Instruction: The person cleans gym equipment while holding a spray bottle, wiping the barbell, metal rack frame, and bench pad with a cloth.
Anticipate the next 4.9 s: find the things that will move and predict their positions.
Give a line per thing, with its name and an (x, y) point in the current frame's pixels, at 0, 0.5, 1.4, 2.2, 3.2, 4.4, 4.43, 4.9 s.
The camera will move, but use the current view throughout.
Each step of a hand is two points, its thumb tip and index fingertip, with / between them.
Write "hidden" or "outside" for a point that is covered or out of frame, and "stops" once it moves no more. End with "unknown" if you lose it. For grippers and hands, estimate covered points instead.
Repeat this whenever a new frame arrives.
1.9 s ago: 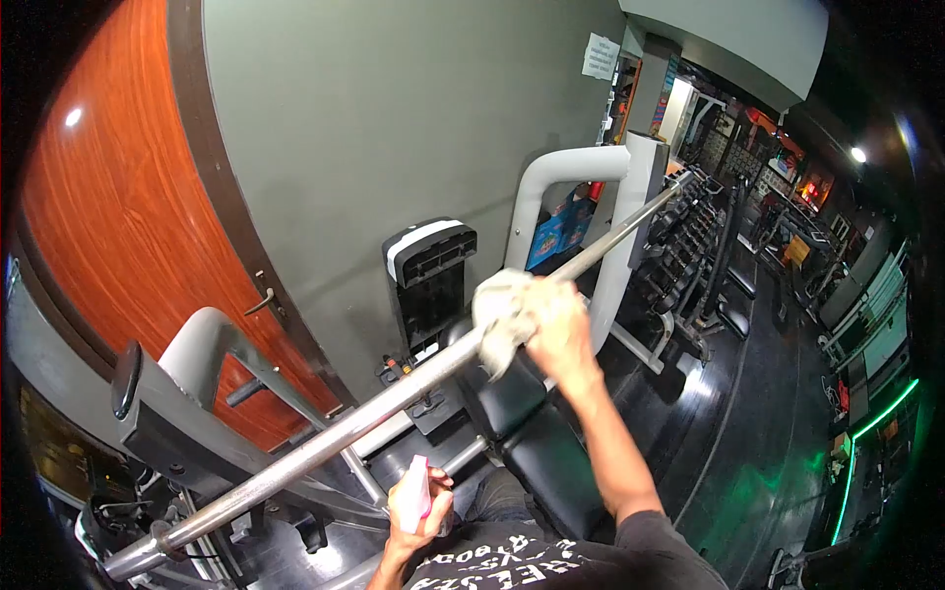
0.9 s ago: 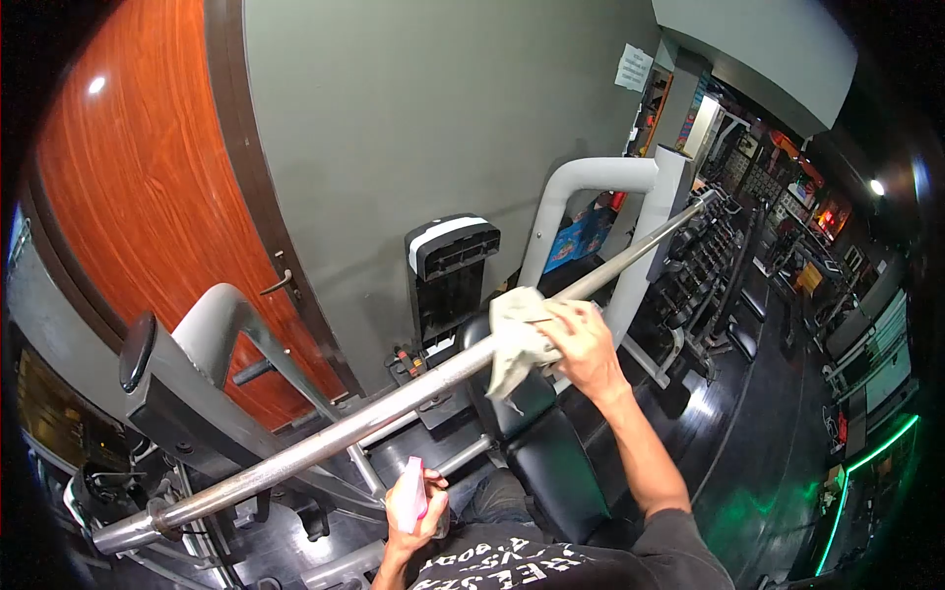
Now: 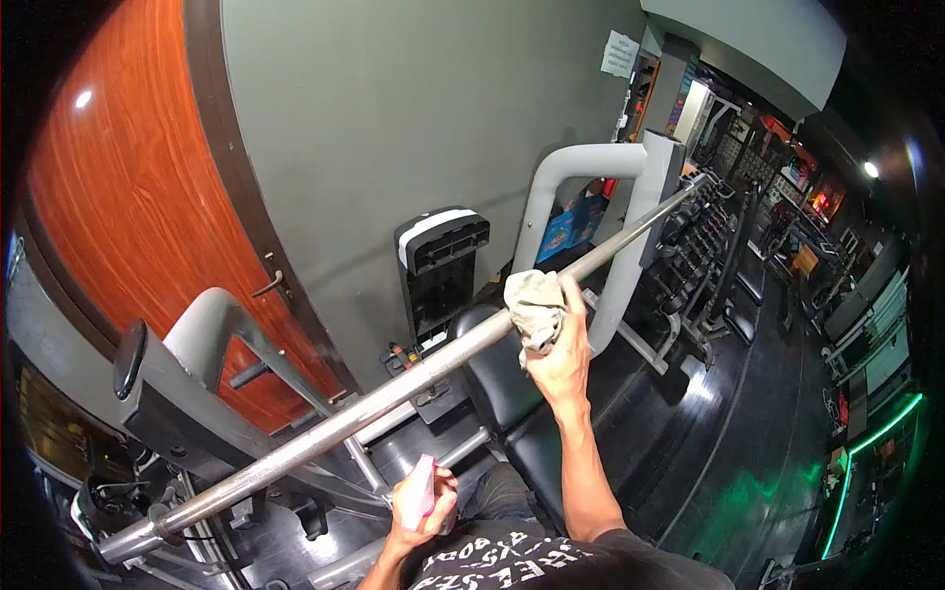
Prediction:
beige cleaning cloth: (534, 308) (498, 337) (491, 340) (465, 383) (404, 425) (466, 326) (464, 327) (503, 304)
spray bottle with pink nozzle: (421, 496) (421, 499) (405, 510) (398, 516) (395, 515) (388, 499) (389, 498) (401, 489)
left hand: (453, 491)/(445, 469) (453, 496)/(445, 473) (434, 500)/(424, 482) (420, 501)/(408, 485) (417, 502)/(407, 486) (408, 485)/(399, 472) (410, 483)/(401, 469) (424, 480)/(413, 459)
right hand: (530, 332)/(566, 281) (514, 356)/(507, 320) (483, 366)/(501, 322) (464, 394)/(470, 379) (434, 400)/(419, 397) (497, 303)/(483, 317) (501, 305)/(486, 318) (534, 291)/(517, 293)

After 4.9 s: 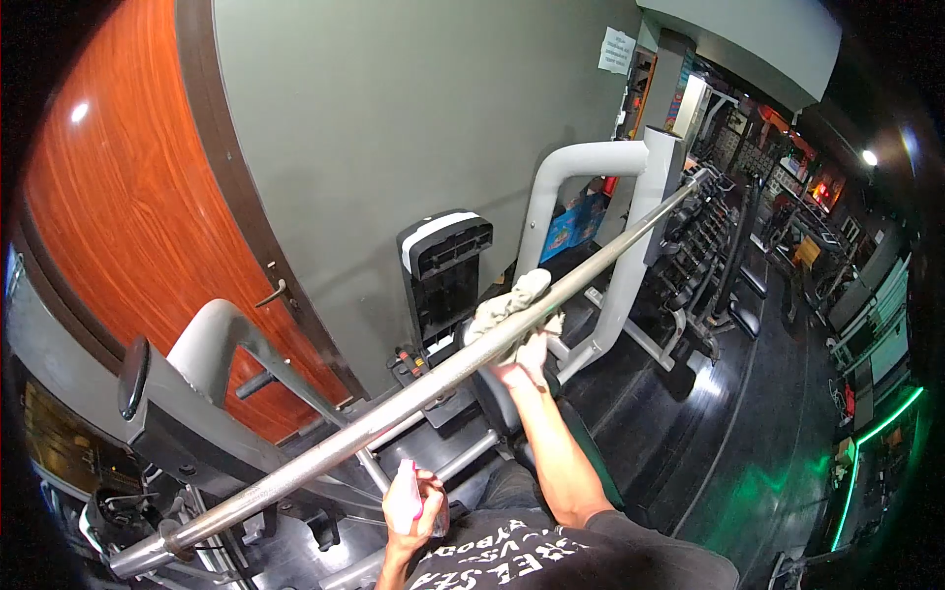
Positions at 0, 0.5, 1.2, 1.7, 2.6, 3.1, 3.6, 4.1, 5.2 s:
beige cleaning cloth: (511, 310) (509, 327) (527, 423) (587, 434) (632, 419) (592, 420) (523, 350) (453, 316) (456, 356)
spray bottle with pink nozzle: (413, 499) (412, 500) (440, 464) (491, 433) (552, 463) (509, 441) (480, 392) (449, 375) (433, 387)
left hand: (436, 488)/(424, 468) (432, 489)/(421, 469) (463, 452)/(446, 432) (503, 414)/(494, 417) (566, 450)/(553, 450) (525, 429)/(514, 426) (496, 399)/(487, 388) (460, 363)/(451, 360) (445, 373)/(435, 371)
right hand: (542, 296)/(525, 298) (534, 299)/(513, 296) (545, 397)/(525, 393) (604, 409)/(589, 402) (643, 398)/(630, 389) (604, 401)/(594, 399) (530, 346)/(515, 344) (462, 321)/(460, 312) (455, 371)/(447, 363)

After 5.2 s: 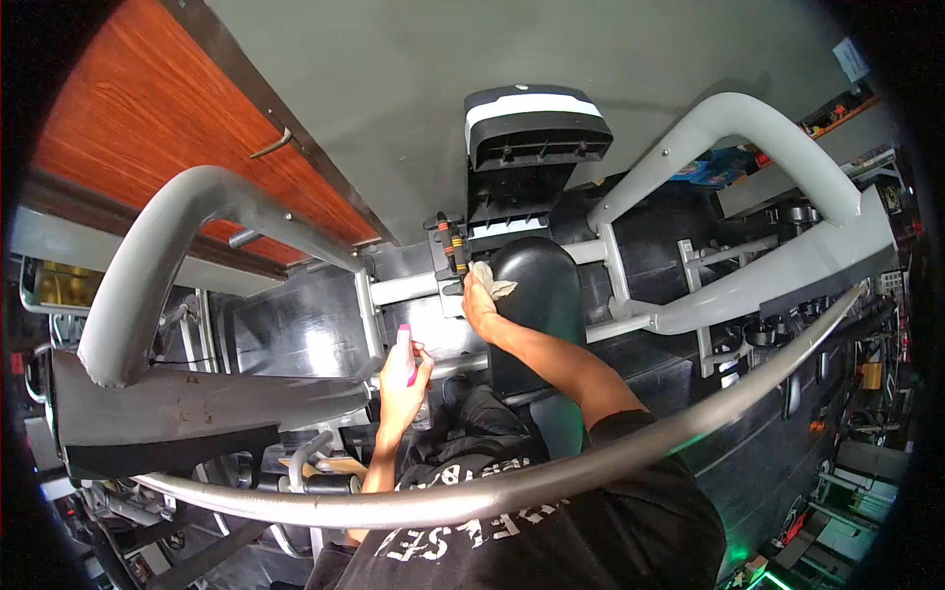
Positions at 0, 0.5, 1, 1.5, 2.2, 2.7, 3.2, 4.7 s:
beige cleaning cloth: (486, 282) (505, 347) (520, 401) (595, 376) (545, 229) (543, 315) (538, 390) (494, 328)
spray bottle with pink nozzle: (406, 364) (376, 455) (393, 492) (419, 496) (465, 465) (481, 446) (443, 475) (403, 503)
left hand: (429, 353)/(420, 340) (388, 439)/(378, 428) (409, 483)/(401, 471) (439, 489)/(431, 475) (487, 451)/(479, 437) (504, 435)/(497, 418) (465, 468)/(460, 451) (418, 492)/(406, 480)
right hand: (475, 303)/(471, 285) (472, 391)/(475, 378) (527, 409)/(519, 395) (611, 364)/(595, 360) (545, 229)/(549, 228) (579, 343)/(585, 334) (532, 386)/(538, 389) (491, 335)/(488, 320)

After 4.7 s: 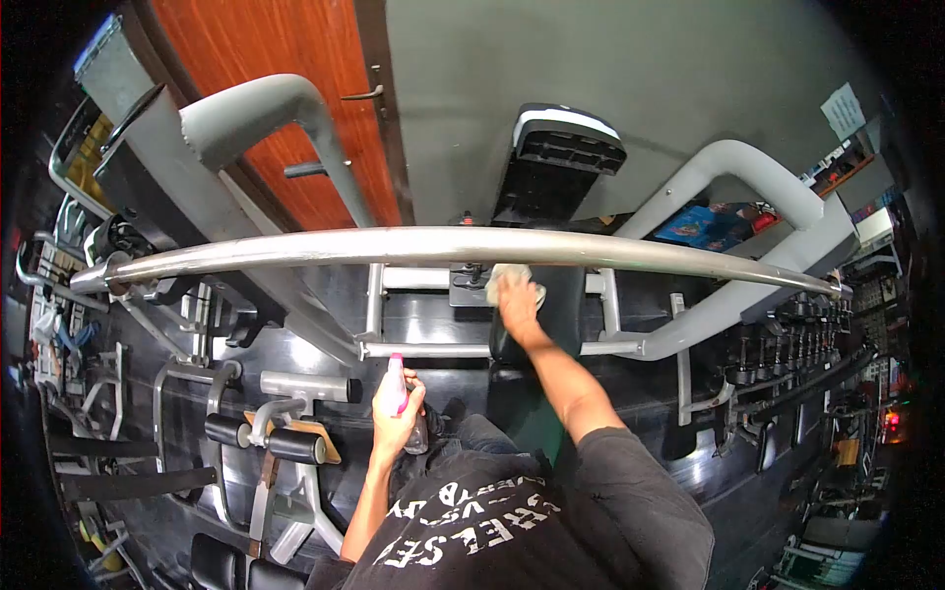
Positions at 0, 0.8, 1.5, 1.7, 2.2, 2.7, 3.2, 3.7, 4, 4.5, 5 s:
beige cleaning cloth: (509, 283) (560, 362) (610, 278) (540, 216) (552, 228) (585, 282) (575, 353) (608, 290) (561, 228) (541, 237) (533, 244)
spray bottle with pink nozzle: (402, 395) (452, 376) (460, 372) (459, 373) (460, 374) (459, 382) (472, 381) (485, 382) (461, 388) (461, 376) (476, 370)
left hand: (421, 384)/(413, 369) (473, 367)/(467, 350) (481, 362)/(474, 346) (479, 363)/(470, 345) (483, 364)/(472, 347) (480, 371)/(472, 355) (494, 373)/(485, 352) (507, 375)/(501, 358) (480, 375)/(470, 358) (480, 365)/(471, 348) (496, 362)/(485, 335)
right hand: (506, 288)/(505, 275) (570, 368)/(558, 357) (607, 274)/(614, 261) (540, 232)/(544, 222) (553, 248)/(553, 228) (581, 295)/(589, 280) (571, 370)/(578, 347) (608, 284)/(614, 282) (553, 242)/(562, 217) (545, 255)/(542, 239) (534, 260)/(532, 246)

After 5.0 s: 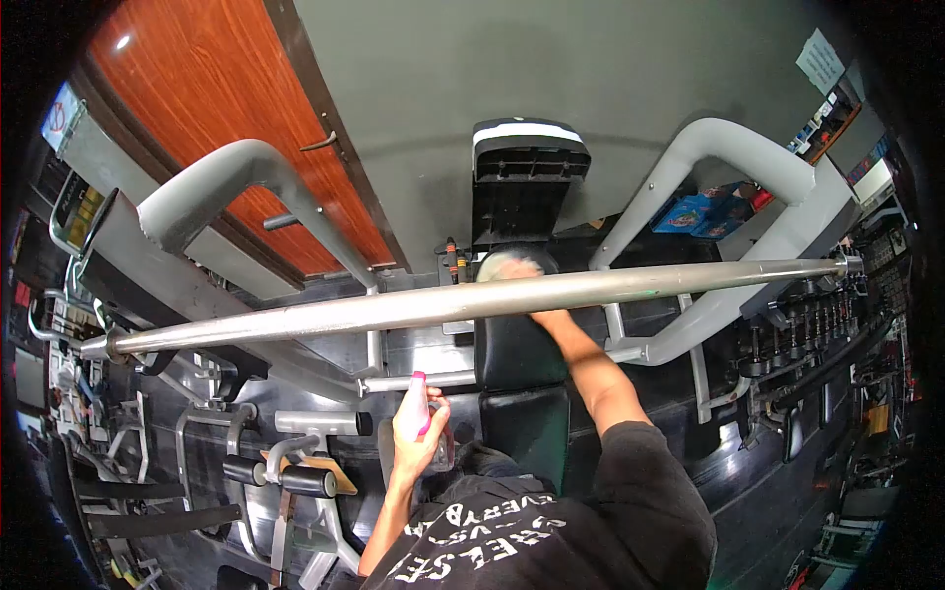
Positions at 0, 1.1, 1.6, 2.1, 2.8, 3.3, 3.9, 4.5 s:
beige cleaning cloth: (502, 268) (500, 268) (512, 251) (513, 254) (555, 269) (536, 267) (546, 407) (534, 232)
left hand: (446, 405)/(432, 379) (448, 400)/(440, 382) (437, 400)/(429, 384) (445, 397)/(436, 381) (442, 391)/(436, 375) (445, 386)/(438, 373) (450, 390)/(444, 374) (432, 403)/(424, 385)
right hand: (505, 285)/(502, 271) (484, 300)/(487, 260) (526, 262)/(522, 237) (513, 276)/(516, 246) (558, 281)/(566, 261) (533, 289)/(539, 262) (552, 401)/(556, 386) (528, 243)/(541, 218)

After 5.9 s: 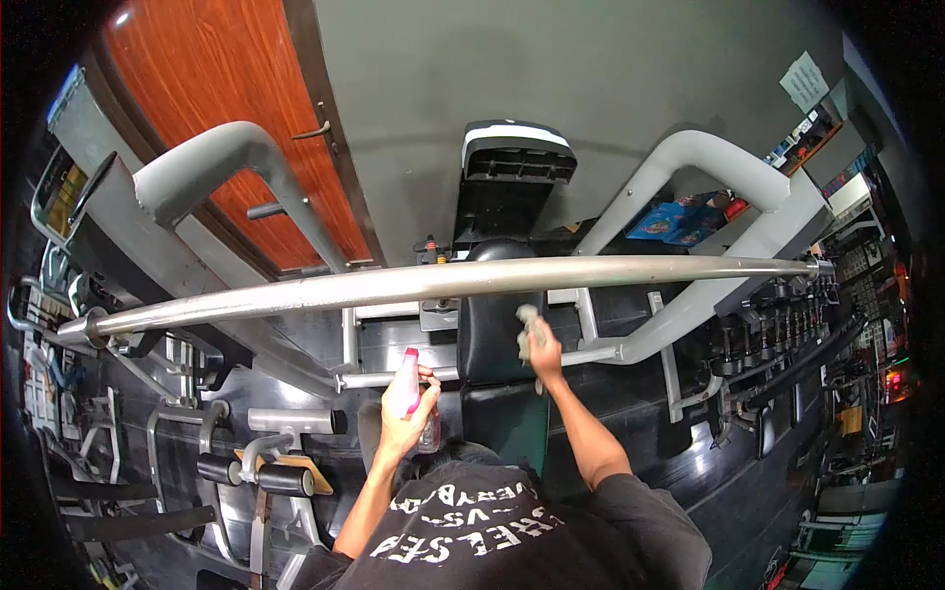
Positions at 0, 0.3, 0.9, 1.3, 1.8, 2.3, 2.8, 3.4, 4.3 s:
beige cleaning cloth: (527, 332) (520, 249) (480, 358) (565, 339) (497, 328) (506, 336) (520, 247) (485, 345) (478, 277)
spray bottle with pink nozzle: (413, 394) (407, 399) (415, 395) (396, 409) (405, 415) (418, 413) (413, 411) (397, 402) (384, 389)
left hand: (436, 386)/(430, 369) (427, 389)/(419, 371) (436, 386)/(429, 368) (416, 396)/(406, 380) (423, 402)/(413, 386) (437, 400)/(427, 385) (434, 400)/(425, 382) (414, 388)/(405, 373) (401, 373)/(392, 361)
right hand: (532, 330)/(537, 315) (510, 265)/(517, 246) (486, 376)/(473, 361) (549, 348)/(552, 330) (506, 345)/(493, 337) (482, 359)/(475, 338) (516, 267)/(520, 253) (490, 360)/(476, 341) (454, 283)/(459, 278)

